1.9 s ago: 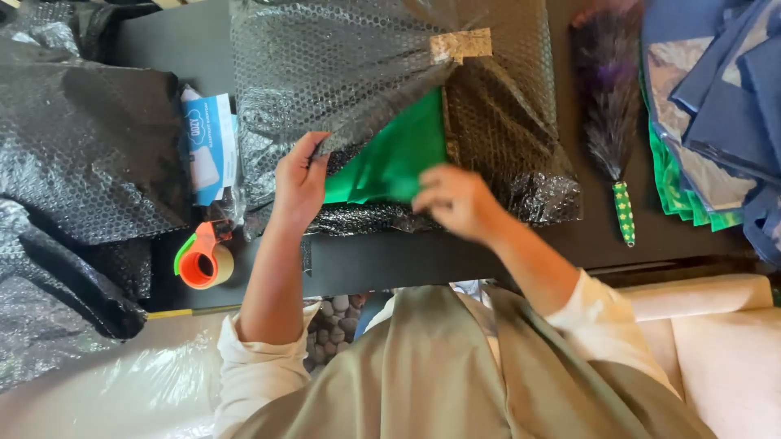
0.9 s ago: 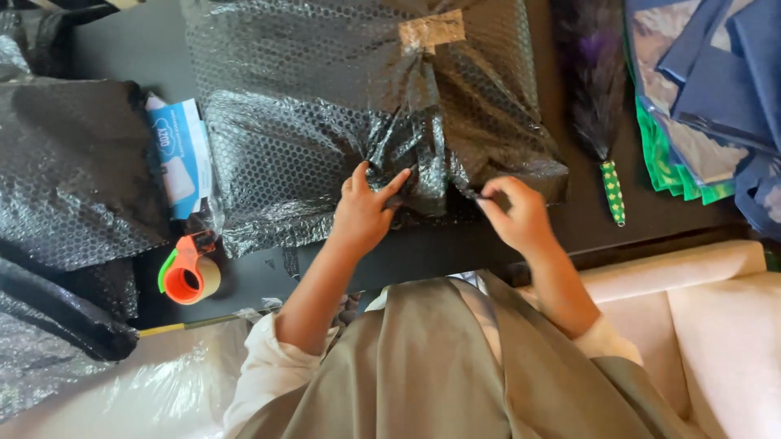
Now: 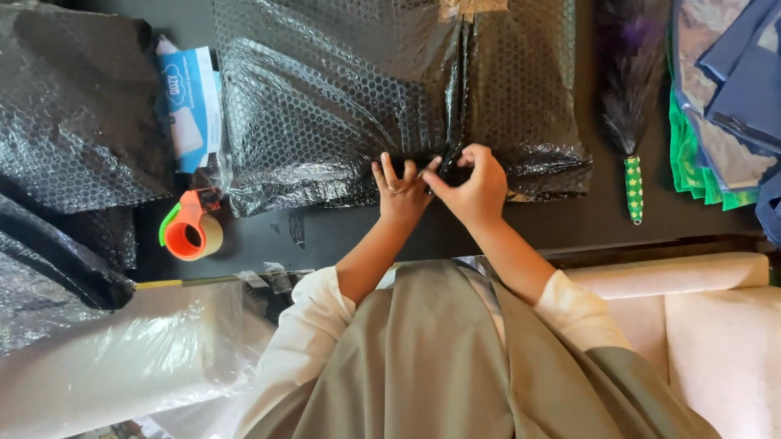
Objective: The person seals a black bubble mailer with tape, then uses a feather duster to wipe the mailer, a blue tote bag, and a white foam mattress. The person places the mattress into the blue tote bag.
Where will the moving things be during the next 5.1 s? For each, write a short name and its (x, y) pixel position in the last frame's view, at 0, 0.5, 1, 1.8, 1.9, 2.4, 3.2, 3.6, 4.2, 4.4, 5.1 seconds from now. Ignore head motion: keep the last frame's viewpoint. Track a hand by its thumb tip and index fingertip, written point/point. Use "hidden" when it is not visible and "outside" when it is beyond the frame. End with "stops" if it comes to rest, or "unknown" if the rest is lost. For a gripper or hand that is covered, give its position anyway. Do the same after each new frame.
black bubble mailer: (400, 71) (399, 68) (404, 78) (402, 85) (395, 79) (358, 97) (366, 105) (406, 107) (400, 83) (403, 77) (395, 85)
piece of clear tape: (250, 279) (250, 279) (250, 279) (250, 279) (250, 279) (250, 279) (239, 291) (318, 246) (401, 150) (406, 145) hidden
left hand: (434, 184)/(439, 158) (425, 199)/(425, 165) (373, 188)/(374, 187) (375, 169)/(374, 155) (382, 161)/(372, 157) (366, 167)/(360, 159) (235, 306)/(238, 305) (306, 235)/(301, 236) (379, 145)/(385, 149) (380, 145)/(387, 142) (285, 224)/(266, 215)
right hand: (434, 167)/(463, 157) (478, 151)/(476, 161) (410, 208)/(405, 162) (417, 152)/(419, 151) (414, 155)/(432, 143) (419, 145)/(432, 130) (424, 141)/(441, 130) (418, 152)/(433, 138) (413, 156)/(427, 138) (412, 158)/(415, 137) (393, 155)/(384, 142)

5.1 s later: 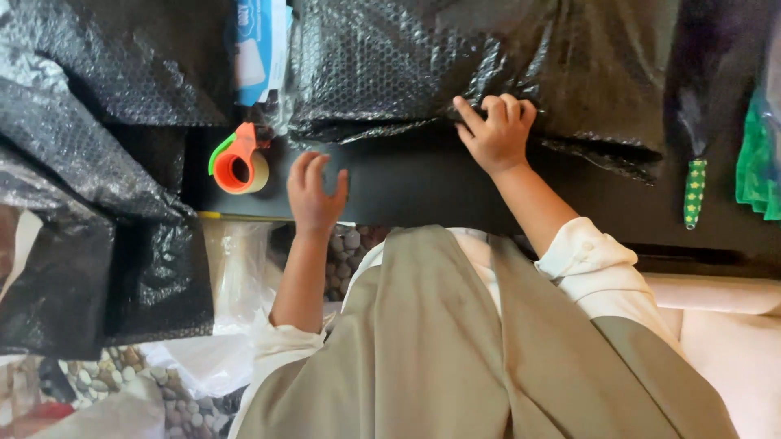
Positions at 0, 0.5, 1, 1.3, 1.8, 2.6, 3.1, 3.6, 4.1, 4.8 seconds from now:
black bubble mailer: (482, 43) (437, 65) (466, 42) (466, 37) (466, 21) (481, 8) (472, 3) (470, 35) (458, 71) (488, 46)
piece of clear tape: (314, 218) (314, 218) (314, 218) (314, 218) (314, 218) (314, 218) (314, 218) (314, 218) (317, 224) (338, 191)
left hand: (342, 170)/(327, 156) (265, 242)/(256, 239) (310, 140)/(299, 138) (334, 146)/(328, 141) (329, 166)/(310, 154) (362, 154)/(359, 149) (338, 139)/(326, 134) (302, 141)/(295, 136) (320, 238)/(326, 238) (331, 194)/(319, 188)
right hand: (460, 118)/(457, 101) (364, 164)/(349, 151) (364, 149)/(356, 152) (371, 163)/(363, 164) (356, 163)/(346, 160) (345, 145)/(349, 152) (337, 110)/(344, 112) (342, 132)/(349, 119) (340, 128)/(356, 119) (345, 132)/(352, 122)

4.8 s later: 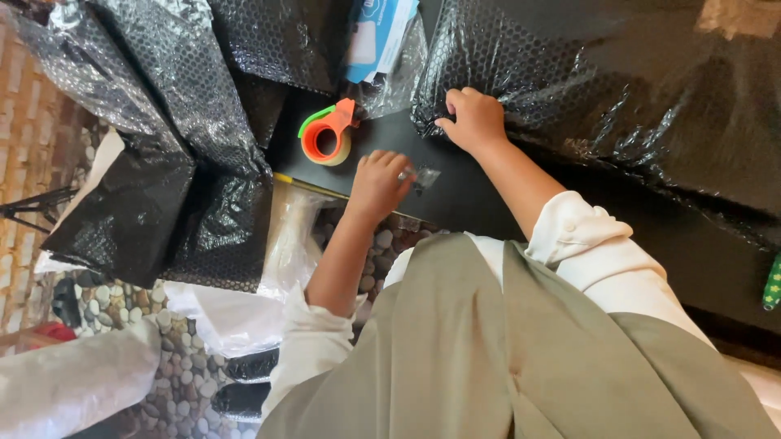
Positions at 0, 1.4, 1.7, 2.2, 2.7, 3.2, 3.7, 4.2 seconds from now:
black bubble mailer: (616, 73) (638, 67) (645, 54) (631, 43) (652, 39) (657, 45) (640, 39) (588, 59)
left hand: (414, 180)/(406, 171) (441, 131)/(421, 107) (543, 158)/(538, 141) (658, 212)/(671, 216) (701, 201)/(689, 216) (718, 189)/(729, 188) (725, 189)/(736, 179) (608, 150)/(614, 146)
right hand: (442, 125)/(455, 116) (494, 135)/(498, 139) (708, 236)/(736, 251) (707, 223)/(725, 214) (675, 217)/(695, 208) (720, 205)/(729, 212) (735, 193)/(744, 197) (707, 177)/(727, 194)

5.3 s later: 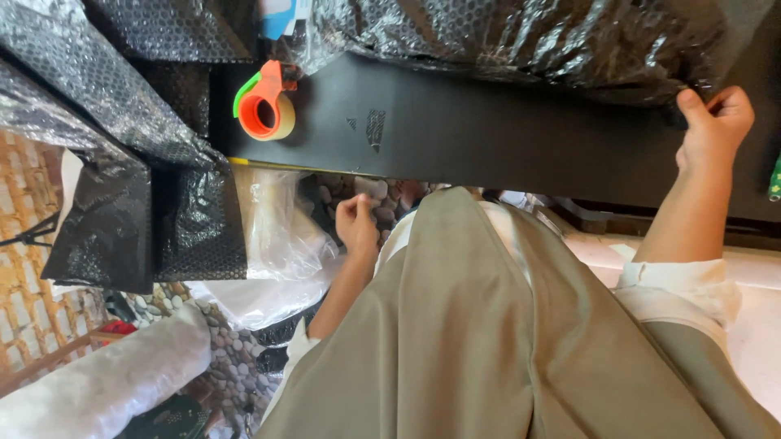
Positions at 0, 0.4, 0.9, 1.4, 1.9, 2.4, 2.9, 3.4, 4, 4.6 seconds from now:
black bubble mailer: (519, 24) outside outside outside outside outside stops
feather duster with green handle: (775, 171) (775, 171) (775, 171) (775, 171) (775, 171) outside outside (433, 18) outside outside
piece of clear tape: (369, 189) (503, 179) (656, 96) (674, 93) hidden hidden hidden hidden hidden hidden
left hand: (362, 197)/(364, 201) (493, 175)/(484, 168) (627, 99)/(676, 70) (691, 121)/(684, 93) (681, 116)/(702, 82) outside (351, 68)/(319, 51) (391, 102)/(343, 53) stops
right hand: (683, 92)/(710, 109) (660, 95)/(692, 112) (657, 98)/(685, 110) (665, 95)/(692, 108) (751, 101)/(761, 97) (771, 83)/(769, 88) (741, 102)/(737, 120) (560, 46)/(551, 21) (585, 11)/outside outside

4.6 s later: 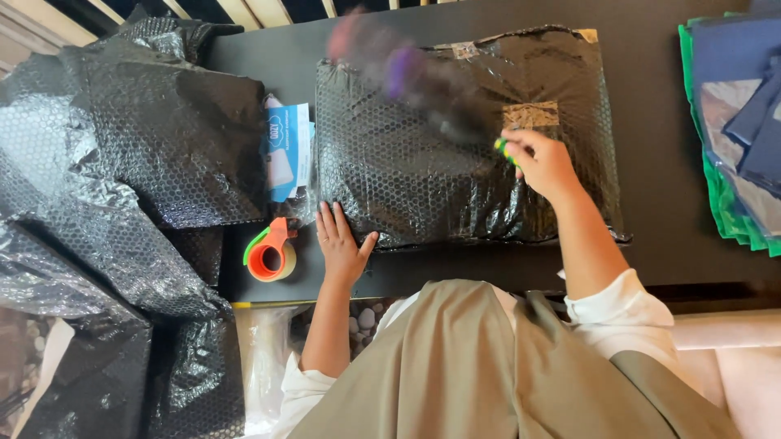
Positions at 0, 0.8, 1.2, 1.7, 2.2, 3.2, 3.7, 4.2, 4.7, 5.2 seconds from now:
black bubble mailer: (464, 144) (464, 144) (464, 144) (464, 144) (464, 144) (464, 144) (461, 145) (535, 183) (479, 98) (472, 124)
feather duster with green handle: (437, 98) (511, 160) (611, 90) (647, 85) (695, 114) (624, 136) (726, 149) outside stops
left hand: (377, 234)/(336, 204) (384, 251)/(334, 207) (387, 247)/(333, 206) (385, 245)/(332, 205) (382, 241)/(332, 204) (383, 240)/(333, 203) (326, 223)/(312, 213) (209, 266)/(261, 220) (342, 166)/(321, 169) (347, 188)/(327, 185)
right hand: (511, 146)/(504, 134) (578, 206)/(569, 190) (602, 161)/(600, 147) (615, 166)/(613, 153) (662, 209)/(657, 198) (625, 238)/(616, 225) (642, 221)/(656, 213) (752, 223)/(777, 201) (609, 167)/(624, 165) (639, 242)/(684, 239)

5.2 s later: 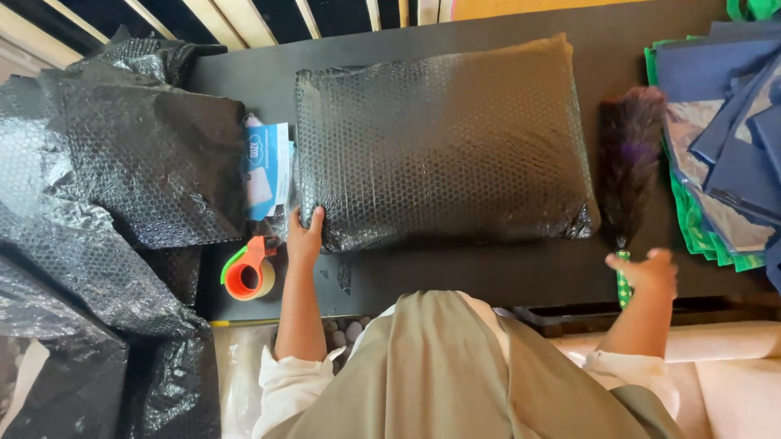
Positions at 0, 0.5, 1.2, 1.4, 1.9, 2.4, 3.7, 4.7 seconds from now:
feather duster with green handle: (627, 189) (429, 127) (111, 254) (221, 171) (166, 222) (319, 225) (503, 110) (479, 195)
left hand: (318, 209)/(301, 206) (364, 203)/(333, 175) (374, 232)/(336, 182) (372, 242)/(338, 181) (370, 238)/(340, 184) (373, 235)/(344, 190) (372, 237)/(336, 180) (370, 233)/(333, 180)
right hand: (608, 259)/(652, 256) (543, 208)/(541, 184) (443, 234)/(436, 218) (461, 197)/(462, 183) (443, 224)/(442, 211) (516, 228)/(507, 218) (558, 175)/(558, 166) (571, 251)/(567, 237)

